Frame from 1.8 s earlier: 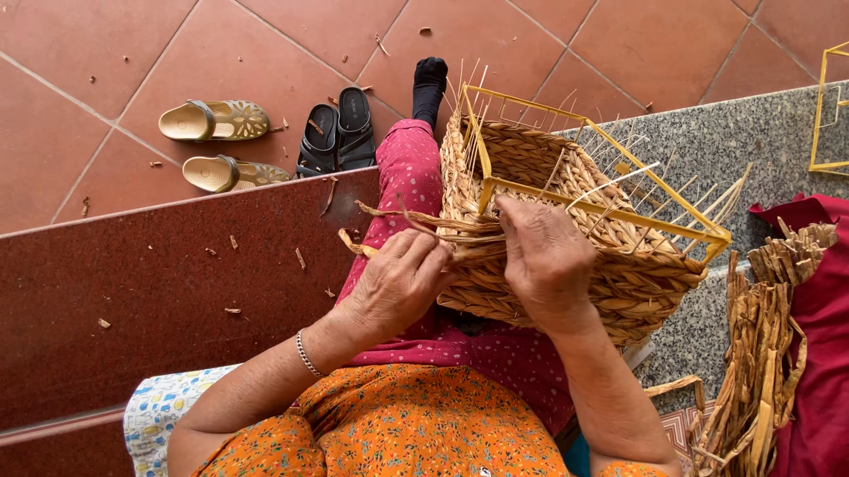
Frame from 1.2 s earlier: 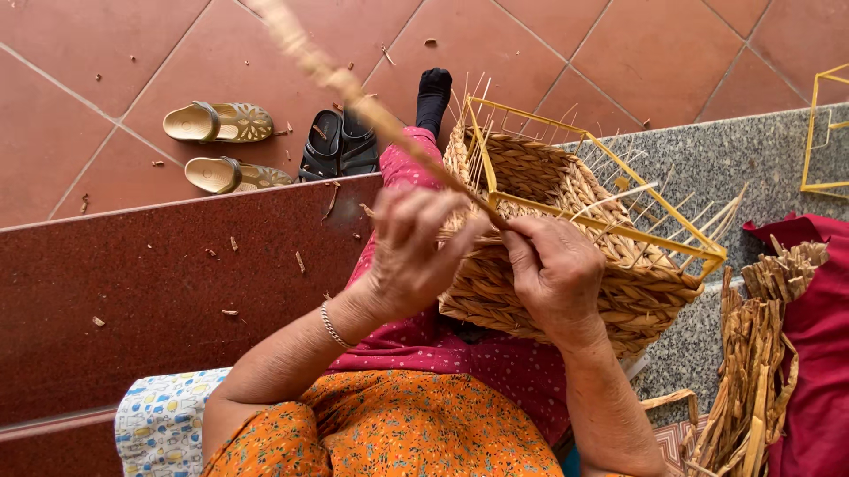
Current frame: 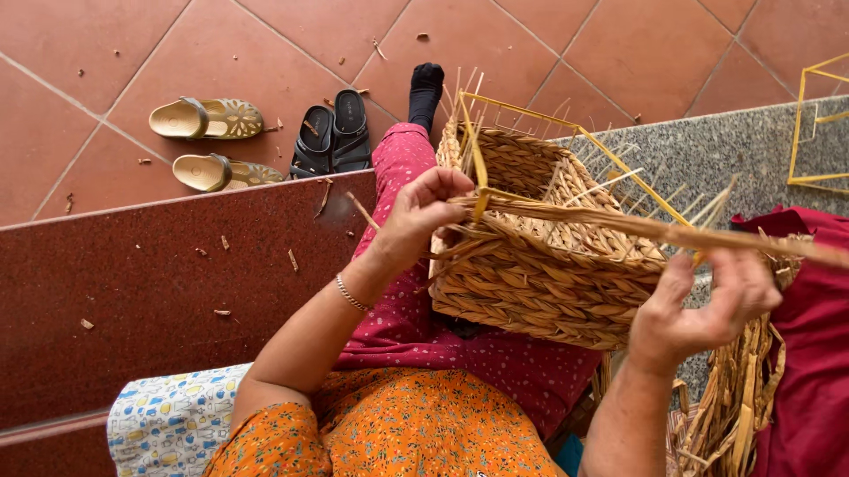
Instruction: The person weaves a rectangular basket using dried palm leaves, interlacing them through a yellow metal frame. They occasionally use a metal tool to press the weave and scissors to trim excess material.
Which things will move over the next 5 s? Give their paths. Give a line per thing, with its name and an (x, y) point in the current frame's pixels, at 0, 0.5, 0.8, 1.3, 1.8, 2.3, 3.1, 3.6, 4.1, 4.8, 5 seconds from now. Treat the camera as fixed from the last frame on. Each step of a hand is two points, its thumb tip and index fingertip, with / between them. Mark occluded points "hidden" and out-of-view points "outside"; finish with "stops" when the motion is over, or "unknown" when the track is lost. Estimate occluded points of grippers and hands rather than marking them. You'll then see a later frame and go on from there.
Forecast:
woven basket with yellow metal frame: (554, 232) (571, 236) (563, 236) (579, 241) (564, 230) (561, 233) (559, 235) (571, 224) (526, 218) (483, 197) (479, 197)
left hand: (455, 211)/(466, 191) (425, 202)/(429, 179) (377, 145)/(396, 164) (314, 155)/(351, 158) (460, 264)/(453, 220) (469, 280)/(478, 226) (475, 226)/(474, 212) (392, 152)/(410, 152) (401, 169)/(369, 140) (393, 176)/(358, 131) (446, 193)/(449, 163)
right hand: (676, 246)/(696, 247) (690, 252)/(707, 236) (685, 253)/(701, 235) (520, 262)/(527, 249) (501, 221)/(510, 215) (496, 214)/(510, 212) (500, 221)/(512, 221) (529, 201)/(552, 217) (695, 218)/(734, 234) (587, 232)/(589, 216) (594, 230)/(592, 217)

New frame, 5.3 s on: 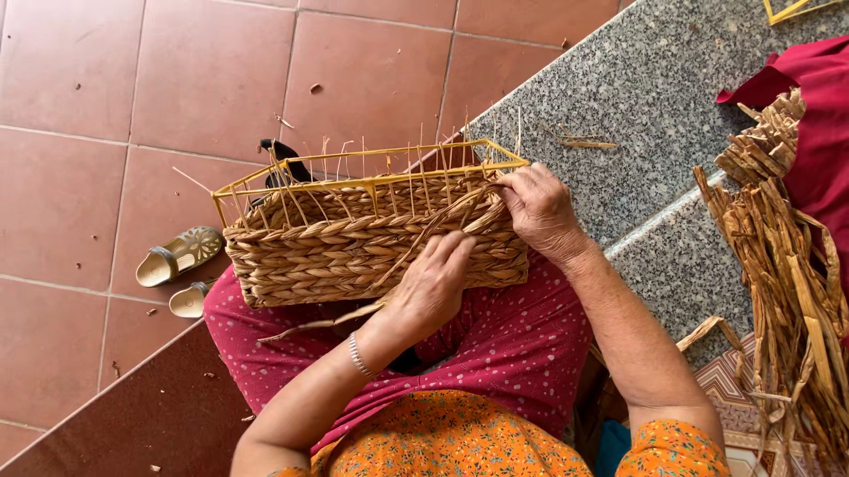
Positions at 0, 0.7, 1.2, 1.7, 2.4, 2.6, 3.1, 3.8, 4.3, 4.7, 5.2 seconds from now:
woven basket with yellow metal frame: (375, 228) (372, 224) (371, 225) (364, 223) (345, 225) (339, 232) (359, 230) (362, 229) (385, 213) stops
long dried palm leaf strand: hidden hidden hidden hidden hidden hidden (671, 277) (730, 289) (636, 301) (539, 283) (484, 275)
left hand: (452, 266)/(465, 237) (473, 200)/(473, 196) (459, 222)/(452, 196) (432, 219)/(429, 217) (391, 230)/(375, 212) (390, 229)/(374, 204) (405, 240)/(398, 210) (409, 253)/(402, 220) (445, 237)/(432, 195) (394, 196)/(413, 199) (340, 195)/(355, 190)
right hand: (500, 188)/(500, 182) (497, 191)/(493, 182) (487, 203)/(487, 190) (500, 175)/(505, 181) (683, 227)/(692, 227) (692, 240)/(690, 246) (647, 243)/(647, 242) (707, 264)/(709, 262) (588, 288)/(589, 281) (619, 266)/(603, 262) (563, 204)/(562, 188)

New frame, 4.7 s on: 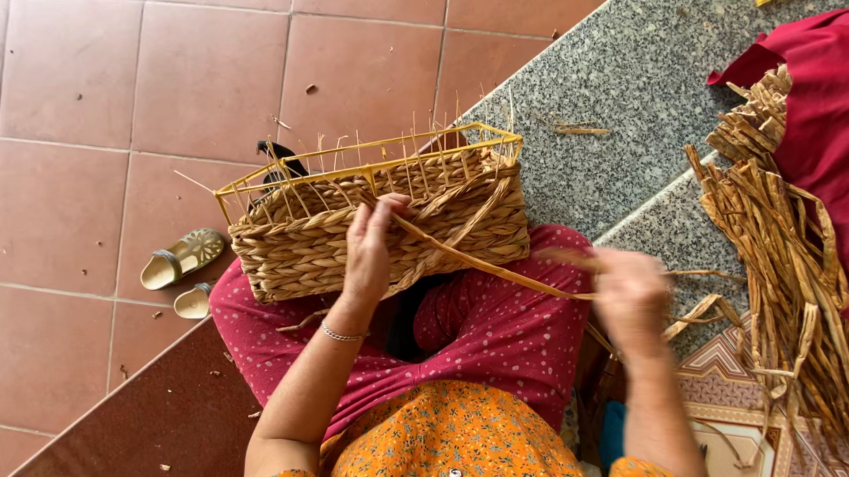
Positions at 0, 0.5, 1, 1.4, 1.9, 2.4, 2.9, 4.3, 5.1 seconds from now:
long dried palm leaf strand: (531, 282) (476, 277) (360, 296) (373, 257) (370, 262) (366, 255) (367, 271) (398, 243) (334, 222)
left hand: (383, 206)/(402, 208) (333, 209)/(347, 204) (31, 213)/(22, 195) (477, 199)/(472, 187) (466, 221)/(464, 199) (401, 221)/(400, 221) (442, 205)/(439, 182) (394, 238)/(388, 240) (382, 191)/(389, 179)
right hand: (613, 261)/(597, 258) (546, 203)/(543, 187) (500, 182)/(501, 178) (495, 197)/(497, 189) (483, 178)/(489, 168) (473, 192)/(463, 181) (480, 193)/(472, 184) (464, 181)/(472, 180) (452, 199)/(446, 188)

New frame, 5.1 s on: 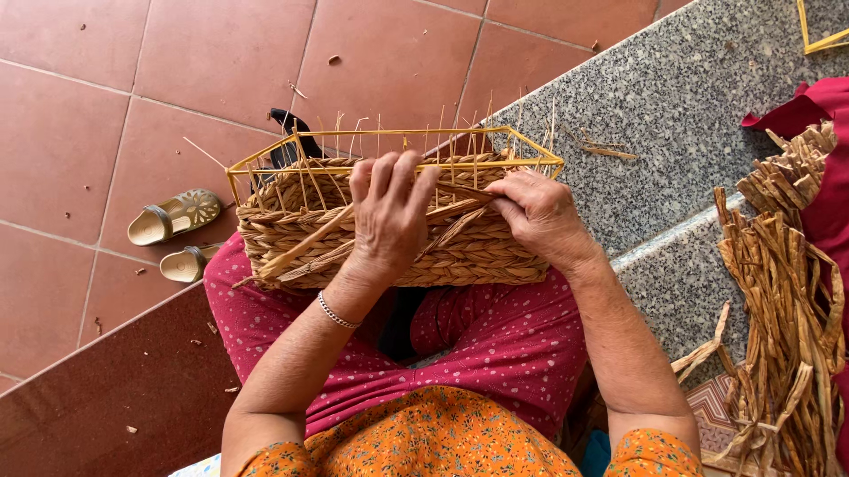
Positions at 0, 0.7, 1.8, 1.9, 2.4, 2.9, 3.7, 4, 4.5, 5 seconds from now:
woven basket with yellow metal frame: (394, 215) (398, 217) (407, 216) (408, 215) (403, 219) (407, 210) (404, 214) (407, 217) (412, 217) (414, 213)
long dried palm leaf strand: (365, 205) (395, 201) (403, 204) (397, 212) (423, 222) (395, 227) (373, 232) (396, 239) (421, 292) (424, 287)
left hand: (421, 181)/(433, 171) (458, 216)/(463, 200) (473, 201)/(476, 205) (485, 231)/(486, 228) (412, 225)/(416, 220) (494, 269)/(471, 207) (443, 246)/(459, 219) (465, 185)/(465, 178) (454, 228)/(455, 210) (417, 228)/(410, 228)
right hand: (491, 201)/(488, 188) (497, 199)/(501, 191) (504, 194)/(499, 181) (497, 194)/(494, 183) (486, 189)/(493, 195) (480, 178)/(474, 174) (480, 201)/(481, 196) (487, 201)/(481, 194) (470, 204)/(468, 199) (471, 188)/(477, 193)

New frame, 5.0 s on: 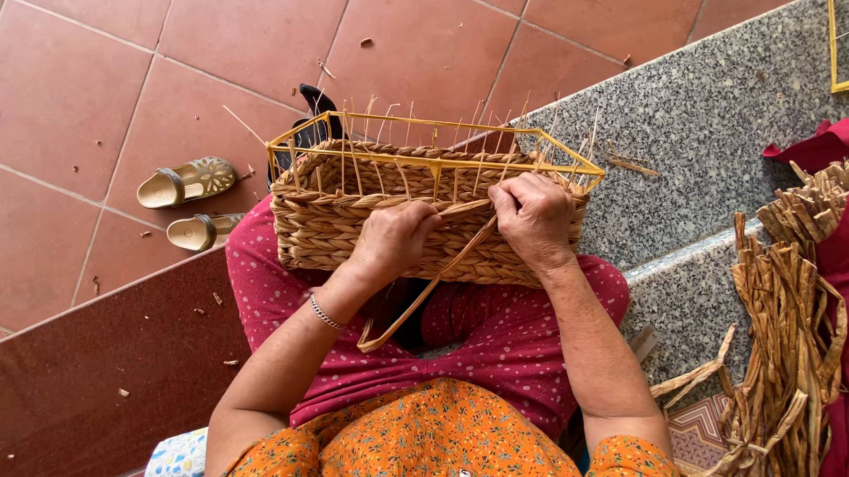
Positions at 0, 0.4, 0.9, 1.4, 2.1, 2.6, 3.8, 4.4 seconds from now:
long dried palm leaf strand: (435, 281) (461, 252) (397, 136) (389, 153) (356, 194) (356, 193) (422, 245) (399, 221)
left hand: (431, 221)/(424, 221) (442, 260)/(446, 240) (464, 219)/(469, 210) (480, 224)/(477, 222) (433, 226)/(424, 198) (435, 220)/(441, 204) (413, 205)/(412, 179) (413, 234)/(427, 210)
right hand: (493, 187)/(499, 192) (498, 186)/(488, 185) (495, 198)/(493, 189) (490, 195)/(486, 186) (477, 180)/(496, 153) (478, 206)/(470, 189) (466, 200)/(464, 195) (465, 172)/(461, 171)

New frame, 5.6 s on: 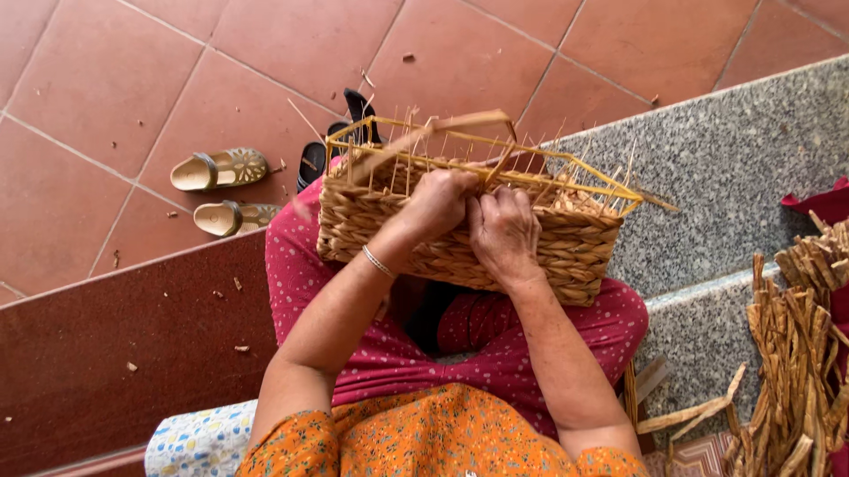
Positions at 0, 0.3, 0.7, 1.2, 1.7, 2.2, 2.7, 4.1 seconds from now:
woven basket with yellow metal frame: (471, 219) (466, 219) (462, 211) (463, 213) (445, 225) (454, 220) (462, 207) (467, 212)
long dried palm leaf strand: (464, 122) (456, 138) (514, 174) (594, 212) (528, 208) (410, 209) (364, 194) (349, 206)
left hand: (467, 189)/(476, 189) (465, 189)/(464, 190) (450, 184)/(463, 170) (459, 208)/(447, 186) (417, 201)/(410, 198) (372, 219)/(363, 210) (289, 171)/(311, 179) (316, 199)/(322, 195)
right hand: (467, 204)/(482, 213) (482, 200)/(493, 187) (547, 181)/(541, 175) (568, 233)/(640, 197) (564, 235)/(608, 210) (603, 205)/(622, 192) (615, 190)/(619, 190) (606, 232)/(619, 220)

